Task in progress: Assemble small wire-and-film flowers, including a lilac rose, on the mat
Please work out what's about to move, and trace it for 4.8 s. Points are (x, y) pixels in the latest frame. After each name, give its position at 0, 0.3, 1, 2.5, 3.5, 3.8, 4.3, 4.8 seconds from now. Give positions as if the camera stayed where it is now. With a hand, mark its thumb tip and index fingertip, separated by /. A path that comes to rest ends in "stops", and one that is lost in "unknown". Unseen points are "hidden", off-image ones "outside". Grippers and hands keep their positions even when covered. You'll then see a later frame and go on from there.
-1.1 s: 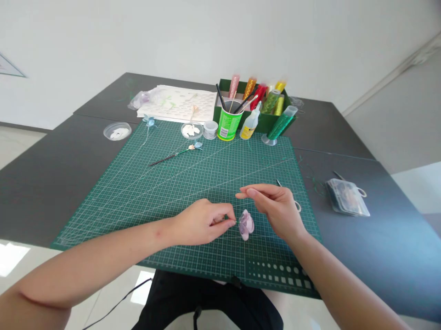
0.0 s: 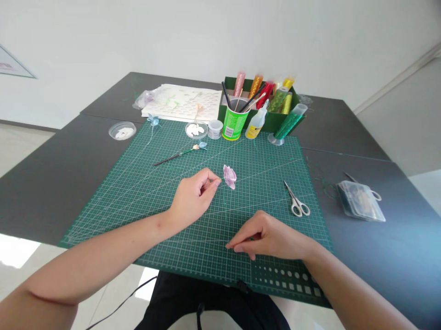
lilac wire-and-film rose: (229, 177) (233, 186) (247, 228) (246, 213) (232, 186) (232, 185) (234, 188) (234, 191)
left hand: (217, 182)/(216, 189) (221, 189)/(220, 196) (233, 224)/(232, 230) (233, 215)/(233, 218) (231, 194)/(223, 196) (231, 194)/(223, 196) (233, 196)/(225, 198) (231, 198)/(226, 200)
right hand: (232, 251)/(225, 251) (241, 268)/(228, 266) (267, 207)/(256, 206) (248, 191)/(238, 202) (270, 179)/(259, 189) (274, 181)/(274, 178) (239, 207)/(226, 197) (243, 216)/(231, 218)

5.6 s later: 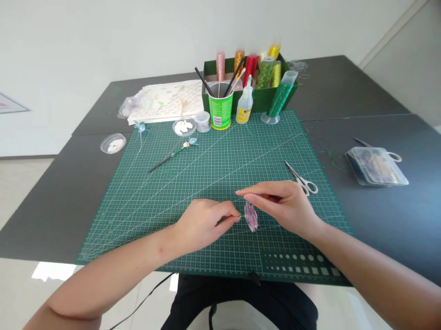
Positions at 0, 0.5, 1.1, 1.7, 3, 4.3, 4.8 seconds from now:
lilac wire-and-film rose: (251, 216) (249, 210) (226, 179) (238, 197) (254, 226) (234, 185) (231, 185)
left hand: (236, 217)/(236, 222) (235, 213)/(233, 218) (216, 188)/(216, 194) (224, 203)/(227, 208) (238, 227)/(237, 231) (224, 194)/(225, 193) (224, 194)/(224, 196)
right hand: (243, 196)/(234, 196) (239, 193)/(232, 196) (236, 220)/(232, 226) (252, 218)/(243, 221) (239, 196)/(231, 197) (238, 215)/(226, 213) (234, 207)/(234, 222)

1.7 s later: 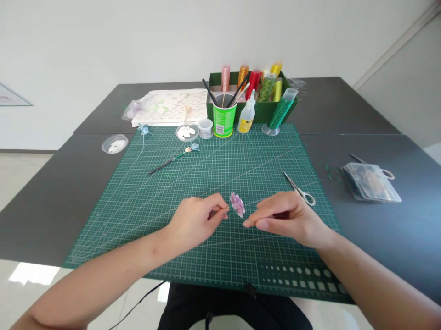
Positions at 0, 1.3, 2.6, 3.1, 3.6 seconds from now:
lilac wire-and-film rose: (237, 204) (252, 235) (234, 192) (231, 192) (229, 190)
left hand: (223, 210)/(225, 215) (236, 235)/(235, 239) (224, 201)/(225, 200) stops
right hand: (251, 226)/(242, 230) (238, 204)/(230, 204) (236, 223)/(224, 220) (233, 214)/(232, 230) (256, 189)/(259, 187)

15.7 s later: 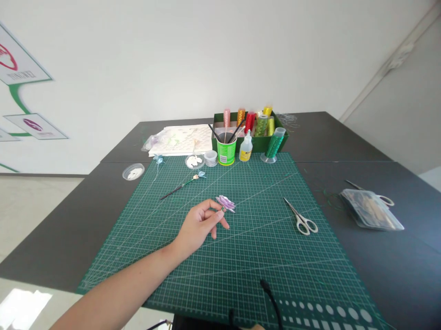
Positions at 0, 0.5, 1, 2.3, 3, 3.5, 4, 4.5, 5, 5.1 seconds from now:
lilac wire-and-film rose: (225, 204) (227, 204) (227, 205) (235, 214) (254, 250) (240, 223) (232, 213) (233, 213) (229, 207) (228, 205)
left hand: (227, 210)/(222, 216) (227, 211)/(222, 215) (228, 213)/(222, 215) (230, 221)/(229, 223) (242, 252)/(240, 256) (232, 231)/(229, 234) (224, 219)/(221, 223) (224, 219)/(222, 224) (222, 214)/(218, 218) (220, 213)/(218, 216)

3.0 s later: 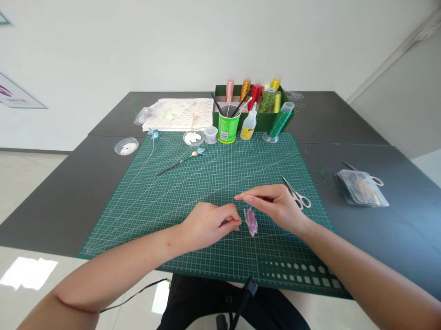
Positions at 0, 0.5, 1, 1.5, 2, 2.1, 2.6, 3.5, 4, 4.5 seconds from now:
lilac wire-and-film rose: (251, 221) (239, 197) (232, 188) (232, 188) (228, 182) (227, 180) (234, 192) (246, 213) (239, 196) (233, 188)
left hand: (239, 223)/(237, 226) (230, 204)/(228, 207) (223, 193)/(220, 197) (222, 194)/(221, 198) (221, 189)/(217, 192) (219, 188)/(216, 191) (223, 197)/(222, 201) (233, 216)/(231, 217) (227, 203)/(226, 206) (225, 196)/(225, 195)
right hand: (240, 196)/(234, 200) (237, 197)/(237, 206) (238, 210)/(231, 212) (240, 221)/(230, 217) (237, 220)/(227, 213) (237, 216)/(228, 211) (240, 222)/(228, 219) (251, 184)/(232, 199) (244, 184)/(259, 215) (242, 189)/(226, 209)

